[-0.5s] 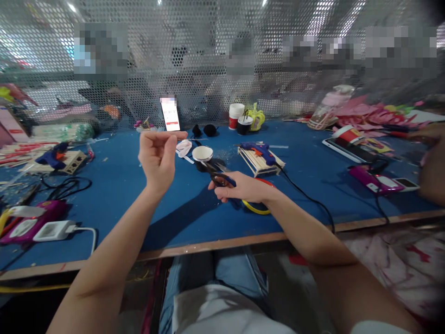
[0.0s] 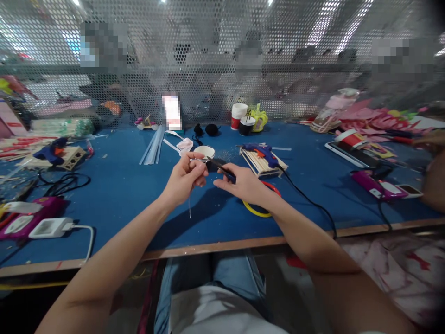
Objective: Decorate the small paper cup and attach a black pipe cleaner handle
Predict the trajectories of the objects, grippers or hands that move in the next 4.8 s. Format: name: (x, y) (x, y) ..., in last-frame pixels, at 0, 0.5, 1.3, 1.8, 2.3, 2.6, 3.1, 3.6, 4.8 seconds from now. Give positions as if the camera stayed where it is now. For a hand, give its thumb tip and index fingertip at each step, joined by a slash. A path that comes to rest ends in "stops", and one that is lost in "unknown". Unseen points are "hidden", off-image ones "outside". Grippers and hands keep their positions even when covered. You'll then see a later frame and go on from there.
left hand: (206, 165)/(203, 159) (207, 167)/(202, 162) (206, 166)/(209, 172) (205, 171)/(206, 175) (204, 169)/(207, 177) (206, 173)/(208, 180) (204, 169)/(207, 175) (207, 167)/(207, 171) (206, 166)/(203, 174)
right hand: (215, 183)/(219, 175) (215, 181)/(221, 181) (215, 181)/(221, 181) (214, 182)/(221, 184) (216, 182)/(221, 181) (219, 180)/(223, 176) (212, 183)/(219, 183) stops

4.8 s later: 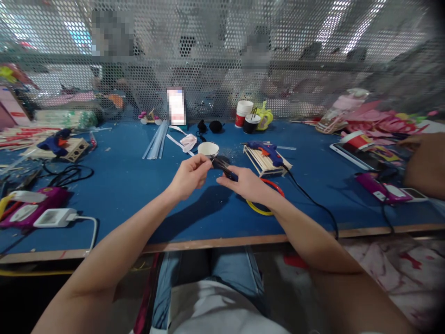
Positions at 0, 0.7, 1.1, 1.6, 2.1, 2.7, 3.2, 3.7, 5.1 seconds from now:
thin silver wire: hidden hidden (188, 201) (189, 199) (191, 198) (186, 201) (192, 196) (191, 196) (189, 191)
right hand: (218, 179)/(225, 181) (215, 179)/(223, 181) (220, 180)/(224, 174) (218, 178)/(224, 173) (220, 177)/(226, 173) (220, 178)/(226, 172) (220, 176)/(224, 170) (221, 175)/(224, 170) (218, 137)/(219, 130)

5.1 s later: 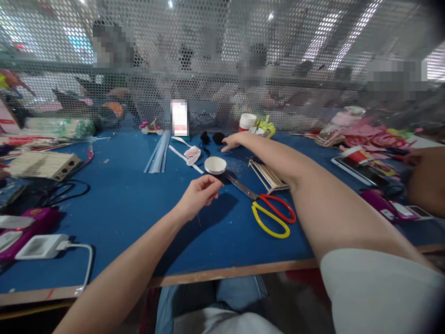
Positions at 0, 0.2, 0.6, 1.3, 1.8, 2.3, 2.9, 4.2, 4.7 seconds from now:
thin silver wire: (199, 215) (199, 213) (212, 187) (217, 196) (220, 192) stops
left hand: (222, 182)/(221, 188) (220, 180)/(219, 185) (210, 167)/(210, 168) (220, 180)/(219, 180) (223, 184)/(220, 180) (221, 181)/(219, 180) (217, 177)/(213, 179) (219, 181)/(217, 178) (218, 182)/(216, 179)

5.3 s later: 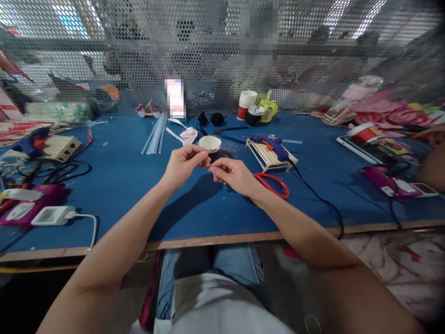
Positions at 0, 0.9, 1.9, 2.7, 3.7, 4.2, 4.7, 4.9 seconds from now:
left hand: (208, 155)/(208, 154) (210, 156)/(212, 156) (211, 158)/(210, 157) (207, 155)/(209, 155) (205, 151)/(206, 152) (206, 152)/(206, 152) (199, 147)/(200, 147) (193, 141)/(193, 143)
right hand: (211, 169)/(211, 173) (213, 170)/(212, 173) (212, 169)/(211, 172) (213, 170)/(209, 169) (216, 162)/(211, 168) (210, 172)/(209, 173) (214, 166)/(210, 168) (221, 160)/(216, 163)

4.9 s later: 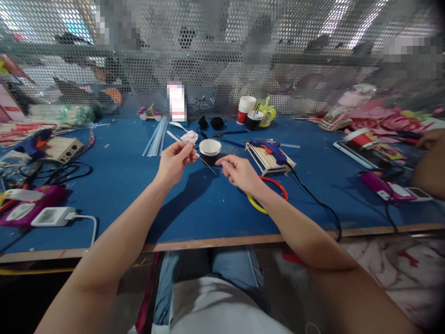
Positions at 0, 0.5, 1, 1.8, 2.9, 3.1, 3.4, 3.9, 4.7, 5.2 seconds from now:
thin silver wire: (206, 163) (207, 165) (211, 168) (212, 169) (211, 150) (214, 151) (236, 145) (235, 145) (237, 145) (236, 142)
left hand: (194, 145)/(194, 147) (199, 149)/(199, 150) (206, 156)/(206, 155) (212, 162)/(212, 161) (217, 168)/(220, 162) (220, 170)/(221, 164) (221, 169)/(219, 178) (222, 173)/(218, 182) stops
right hand: (221, 163)/(216, 166) (211, 176)/(213, 175) (212, 172)/(214, 176) (212, 176)/(216, 183) (212, 174)/(216, 173) (212, 177)/(215, 175) (219, 164)/(222, 165) stops

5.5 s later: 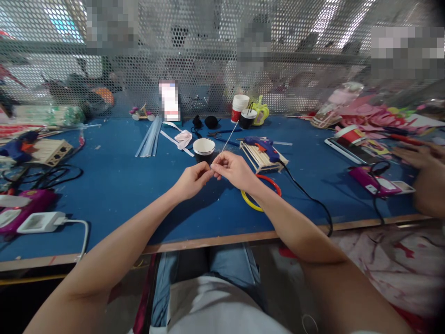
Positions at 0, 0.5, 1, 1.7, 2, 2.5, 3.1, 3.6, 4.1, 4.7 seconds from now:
thin silver wire: (227, 141) (229, 141) (231, 140) (229, 139) (229, 143) (225, 149) (222, 164) (223, 162) (231, 134) (233, 141)
left hand: (215, 172)/(210, 179) (214, 171)/(211, 178) (214, 170)/(211, 177) (218, 173)/(212, 181) (217, 174)/(212, 183) (223, 182)/(222, 187) (219, 179)/(219, 185) (220, 181)/(220, 185) (222, 166)/(221, 173) (205, 157)/(207, 135)
right hand: (211, 165)/(215, 166) (212, 164)/(216, 165) (212, 164)/(216, 165) (215, 158)/(218, 157) (215, 158)/(219, 159) (218, 154)/(220, 159) (224, 147)/(223, 154) (227, 145)/(225, 152) (222, 137)/(221, 145) (231, 137)/(225, 145)

